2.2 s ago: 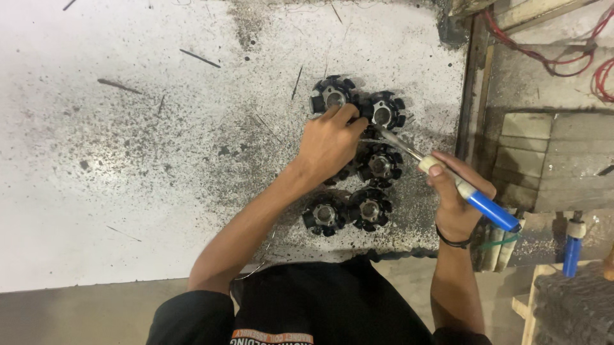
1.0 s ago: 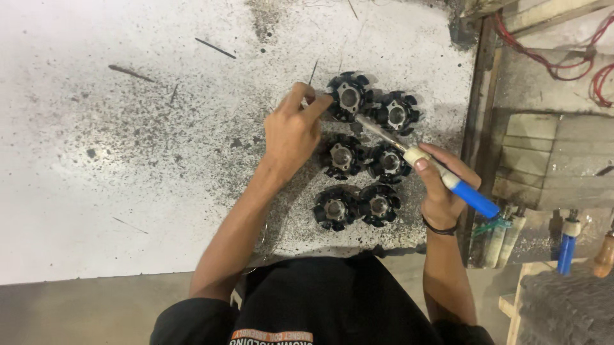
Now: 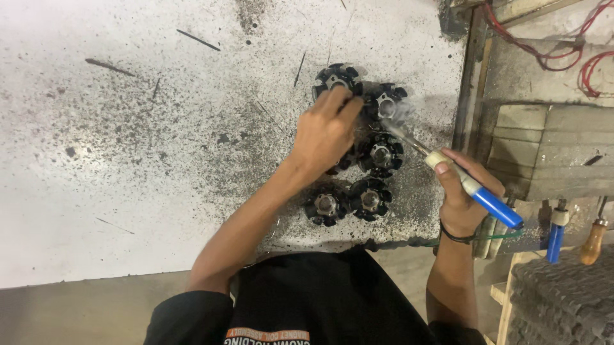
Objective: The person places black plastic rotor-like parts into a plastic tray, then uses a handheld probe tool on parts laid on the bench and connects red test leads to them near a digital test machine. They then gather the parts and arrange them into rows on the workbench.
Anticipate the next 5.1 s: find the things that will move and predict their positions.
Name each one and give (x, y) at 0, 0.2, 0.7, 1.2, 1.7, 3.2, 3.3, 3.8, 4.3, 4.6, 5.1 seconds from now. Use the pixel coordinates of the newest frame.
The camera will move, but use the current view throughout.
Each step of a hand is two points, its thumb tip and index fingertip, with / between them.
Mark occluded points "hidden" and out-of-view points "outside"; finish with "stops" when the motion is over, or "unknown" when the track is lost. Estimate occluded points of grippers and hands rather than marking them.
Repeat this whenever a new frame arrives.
soldering iron with blue and cream handle: (462, 180) (469, 176) (426, 153) (436, 133) (414, 224) (398, 284) (398, 283) (402, 278) (406, 276) (405, 247) (395, 257)
left hand: (341, 113)/(354, 102) (308, 104)/(322, 91) (312, 113)/(323, 100) (310, 105)/(323, 95) (304, 171)/(313, 161) (307, 232)/(314, 217) (306, 230)/(313, 217) (305, 231)/(313, 216) (300, 237)/(310, 222) (299, 227)/(309, 213) (306, 226)/(308, 213)
right hand: (448, 166)/(453, 153) (448, 161)/(451, 146) (403, 138)/(406, 124) (408, 127)/(411, 113) (394, 211)/(401, 194) (378, 269)/(384, 251) (375, 269)/(382, 251) (377, 264)/(384, 246) (381, 263)/(385, 243) (400, 240)/(391, 223) (378, 254)/(376, 235)

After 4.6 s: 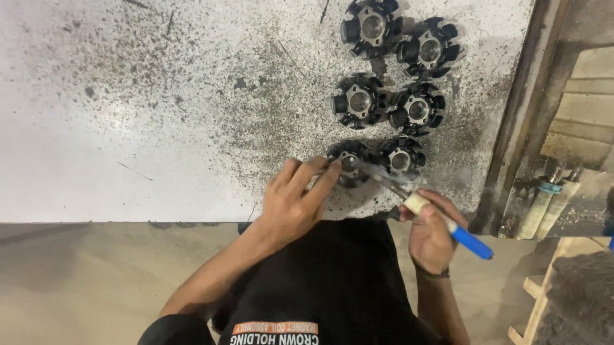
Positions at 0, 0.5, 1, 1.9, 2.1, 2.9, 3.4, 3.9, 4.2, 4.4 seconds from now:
soldering iron with blue and cream handle: (437, 218) (426, 227) (424, 225) (429, 225) (428, 229) (427, 169) (431, 160) (431, 164) (430, 166) (479, 155)
left hand: (319, 185)/(330, 169) (328, 188)/(331, 174) (324, 190)/(331, 172) (321, 194)/(329, 171) (324, 189)/(331, 169) (326, 116)/(335, 108) (333, 108)/(339, 100) (332, 111)/(340, 101) (333, 107)/(340, 96) (332, 111)/(344, 97)
right hand: (432, 209)/(424, 191) (406, 224)/(405, 202) (408, 222)/(407, 202) (413, 224)/(413, 202) (415, 225)/(416, 203) (414, 160)/(414, 143) (416, 153)/(415, 135) (417, 156)/(418, 139) (417, 157)/(418, 139) (460, 143)/(461, 125)

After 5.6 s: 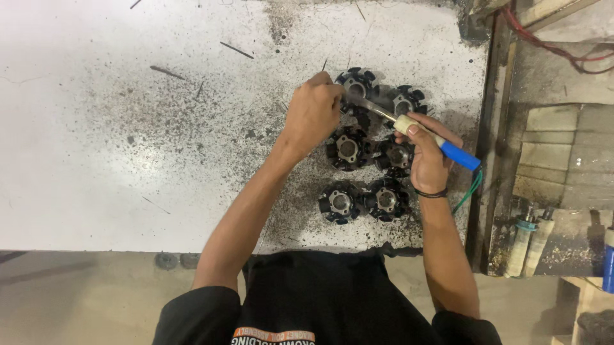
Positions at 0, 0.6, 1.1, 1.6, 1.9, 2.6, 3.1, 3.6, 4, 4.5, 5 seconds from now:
soldering iron with blue and cream handle: (428, 137) (430, 135) (480, 140) (461, 173) (458, 174) (461, 165) (466, 163) (453, 224) (456, 219) (448, 225) (449, 225)
left hand: (333, 98)/(348, 94) (336, 99)/(342, 90) (330, 96)/(342, 93) (383, 113)/(388, 101) (374, 117)/(380, 110) (374, 116)/(382, 110) (377, 110)/(379, 107) (369, 166)/(379, 155) (371, 169)/(377, 161) (371, 167)/(378, 159) (371, 163)/(377, 157)
right hand: (414, 127)/(412, 113) (417, 128)/(415, 113) (461, 131)/(459, 115) (452, 164)/(455, 149) (446, 165)/(449, 150) (450, 158)/(452, 144) (457, 158)/(460, 144) (439, 215)/(444, 199) (442, 213)/(445, 199) (437, 217)/(442, 202) (437, 216)/(441, 200)

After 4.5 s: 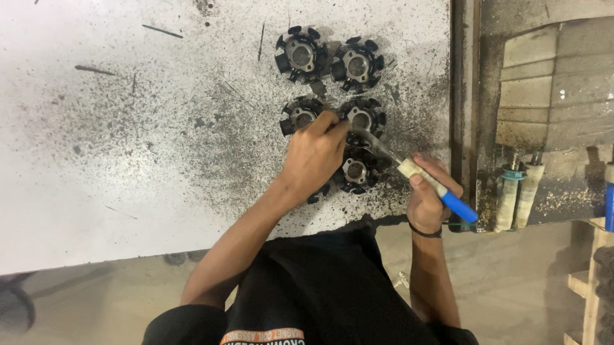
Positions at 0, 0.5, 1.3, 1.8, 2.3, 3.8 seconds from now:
soldering iron with blue and cream handle: (430, 185) (431, 184) (429, 235) (431, 234) (434, 233) (582, 210)
left hand: (339, 135)/(346, 126) (339, 131)/(345, 123) (335, 192)/(340, 179) (338, 191)/(341, 177) (338, 190)/(343, 179) (316, 196)/(328, 189)
right hand: (418, 177)/(422, 160) (418, 177)/(420, 159) (413, 231)/(416, 209) (418, 230)/(419, 208) (416, 230)/(419, 209) (592, 228)/(566, 205)

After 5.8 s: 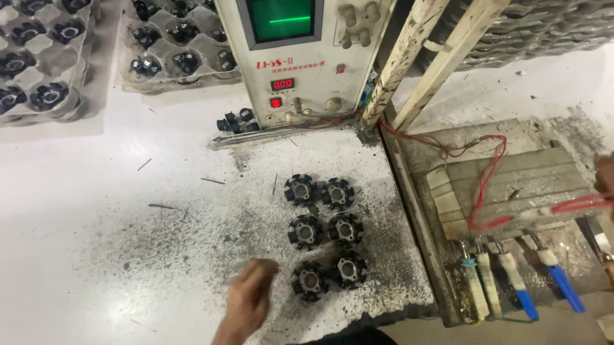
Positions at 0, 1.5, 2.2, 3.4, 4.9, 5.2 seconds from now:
red test leads with white probes: (537, 213) (445, 271) (400, 261) (407, 271) (393, 283) (387, 285)
right hand: (559, 196)/(551, 175) (439, 237)/(440, 225) (404, 236)/(408, 227) (402, 242)/(406, 235) (369, 255)/(368, 250) (361, 261)/(360, 255)

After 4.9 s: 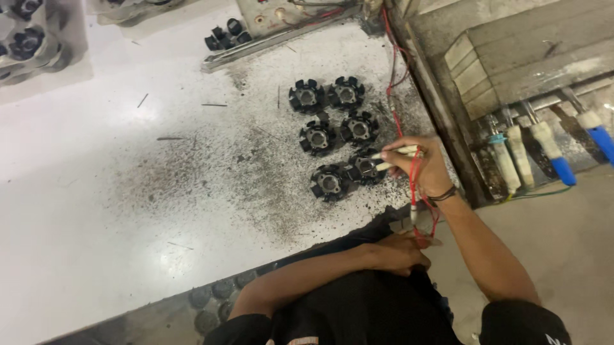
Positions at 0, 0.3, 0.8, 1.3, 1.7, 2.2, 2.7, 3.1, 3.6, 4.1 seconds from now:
red test leads with white probes: (414, 182) (409, 186) (421, 153) (418, 152) (409, 153) (394, 119) (352, 114) (372, 152) (390, 192) (374, 193)
left hand: (407, 271)/(423, 269) (403, 271)/(421, 269) (410, 272)/(420, 273) (411, 269)/(418, 268) (409, 272)/(422, 270) (421, 262)/(427, 263) (426, 251)/(433, 254) (418, 258)/(426, 255) (416, 257)/(424, 250) (421, 252)/(434, 243)
right hand: (386, 154)/(385, 150) (379, 162)/(377, 157) (386, 124)/(385, 117) (379, 125)/(379, 118) (375, 127)/(374, 118) (355, 84)/(358, 76) (312, 88)/(316, 80) (335, 132)/(337, 125) (353, 173)/(352, 165) (353, 178)/(354, 173)

